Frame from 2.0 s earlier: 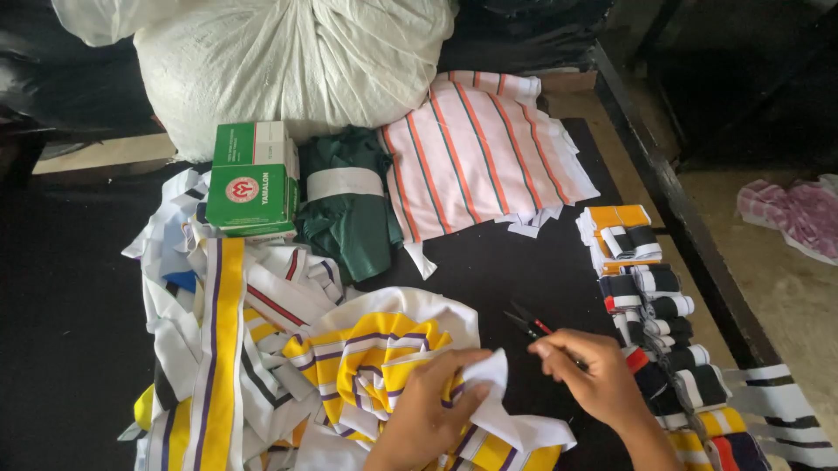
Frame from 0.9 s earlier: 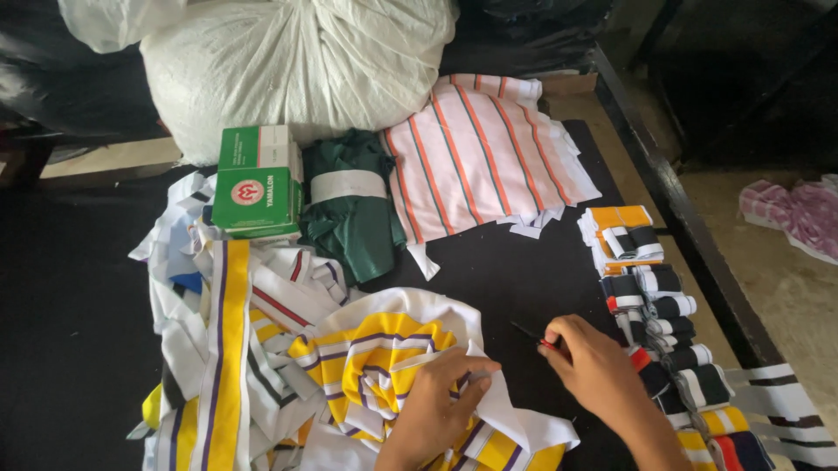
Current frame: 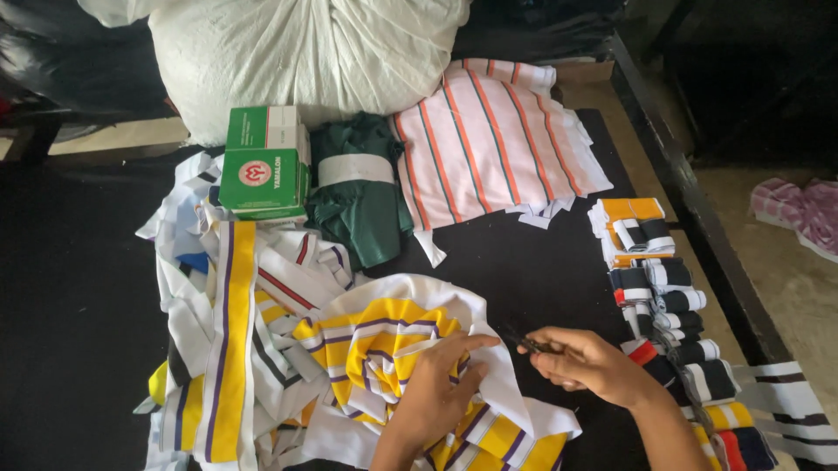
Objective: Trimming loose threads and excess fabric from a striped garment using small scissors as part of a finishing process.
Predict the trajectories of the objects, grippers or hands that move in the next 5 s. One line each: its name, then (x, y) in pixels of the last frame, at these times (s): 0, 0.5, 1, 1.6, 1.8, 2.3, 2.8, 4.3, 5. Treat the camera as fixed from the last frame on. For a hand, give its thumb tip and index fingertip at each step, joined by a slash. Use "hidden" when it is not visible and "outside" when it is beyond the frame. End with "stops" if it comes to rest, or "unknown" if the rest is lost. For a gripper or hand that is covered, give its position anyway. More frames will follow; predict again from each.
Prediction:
small black and red thread snips: (533, 344) (555, 372) (535, 382) (530, 384) (531, 384) (537, 382) (542, 379) (537, 375) (526, 377)
left hand: (487, 367)/(501, 344) (505, 381)/(509, 356) (510, 391)/(517, 363) (507, 391)/(516, 360) (507, 389)/(516, 357) (505, 387)/(515, 353) stops
right hand: (539, 360)/(518, 350) (552, 379)/(535, 371) (539, 391)/(524, 386) (536, 389)/(519, 378) (538, 392)/(524, 375) (540, 389)/(526, 375) (543, 386)/(527, 376) (542, 381)/(527, 377) (530, 386)/(516, 389)

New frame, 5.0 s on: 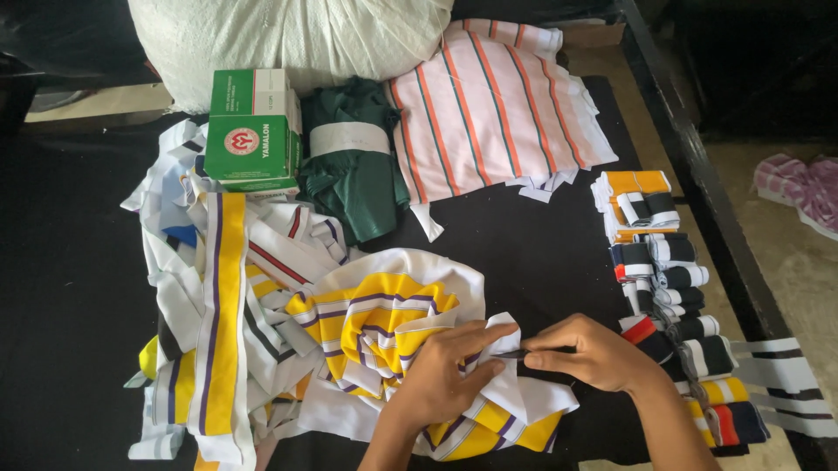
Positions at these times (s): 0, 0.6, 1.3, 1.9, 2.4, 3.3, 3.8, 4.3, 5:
small black and red thread snips: (522, 352) (522, 351) (534, 353) (540, 357) (536, 357) (529, 355) stops
left hand: (503, 363)/(516, 325) (504, 364)/(515, 324) (502, 365)/(512, 322) (492, 357)/(503, 355) (507, 367)/(507, 349) (506, 364)/(508, 346) stops
right hand: (526, 361)/(512, 363) (531, 363)/(517, 347) (539, 359)/(522, 354) (546, 363)/(529, 359) (542, 364)/(526, 357) (538, 361)/(524, 357) stops

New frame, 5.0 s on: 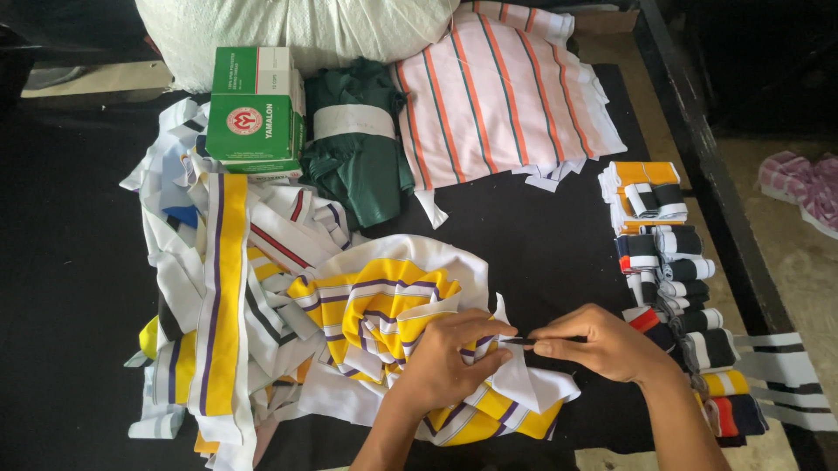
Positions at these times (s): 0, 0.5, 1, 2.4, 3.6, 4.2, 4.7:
small black and red thread snips: (528, 341) (528, 340) (529, 339) (526, 341) (545, 304) (634, 307) (593, 320)
left hand: (512, 351)/(516, 330) (513, 351)/(516, 328) (513, 350)/(517, 328) (514, 354)/(518, 326) (502, 347)/(499, 308) (505, 337)/(478, 280) (477, 309)/(471, 267)
right hand: (538, 350)/(525, 339) (538, 348)/(525, 339) (538, 350)/(524, 339) (535, 349)/(519, 340) (514, 326)/(506, 308) (605, 332)/(602, 330) (565, 343)/(571, 346)

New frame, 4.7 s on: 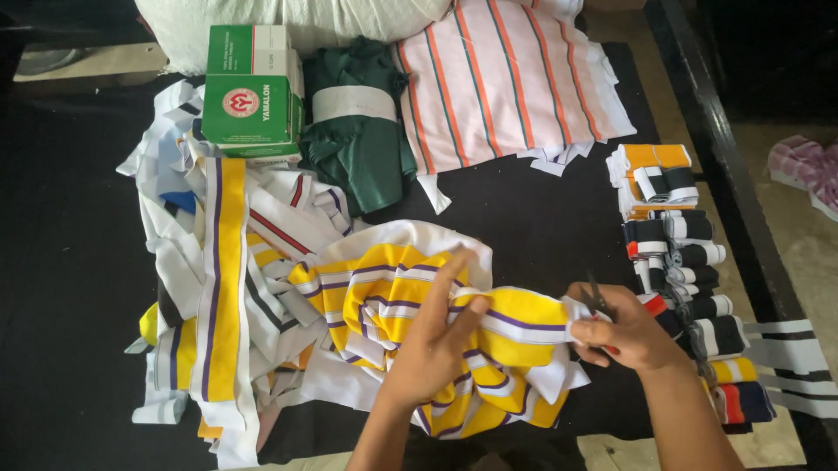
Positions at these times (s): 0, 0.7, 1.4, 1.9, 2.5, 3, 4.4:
small black and red thread snips: (600, 307) (566, 298) (555, 310) (555, 301) (547, 329) (541, 326) (537, 326)
left hand: (481, 297)/(475, 254) (492, 328)/(526, 330) (511, 329)/(521, 314) (503, 319)/(512, 308) (510, 325)/(514, 310) (511, 328)/(515, 309) (515, 334)/(522, 310)
right hand: (571, 330)/(577, 334) (538, 316)/(558, 321) (531, 326)/(534, 338) (557, 319)/(533, 289) (554, 338)/(535, 334) (552, 332)/(536, 325) (546, 331)/(531, 324)

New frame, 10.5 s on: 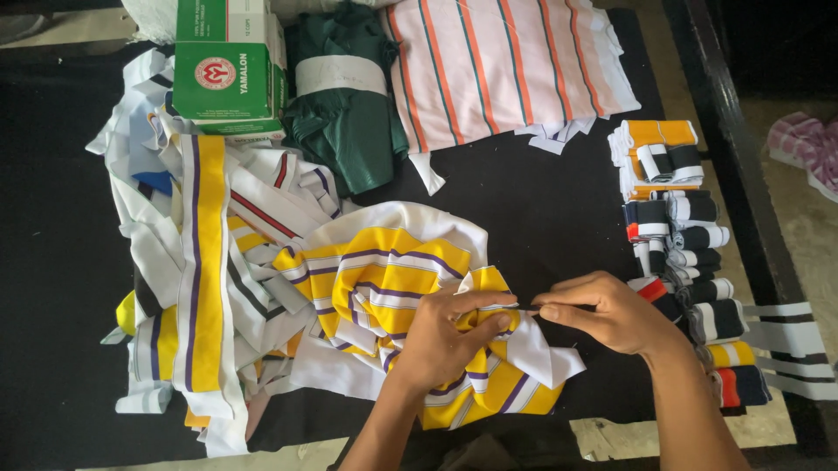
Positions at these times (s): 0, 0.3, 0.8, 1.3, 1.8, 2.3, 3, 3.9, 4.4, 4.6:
right hand: (546, 314)/(529, 305) (544, 315)/(528, 304) (539, 318)/(521, 307) (544, 316)/(527, 306) (536, 318)/(515, 310) (540, 317)/(522, 305) (538, 316)/(518, 307) (535, 317)/(514, 314) (530, 317)/(511, 319) (527, 319)/(509, 321)

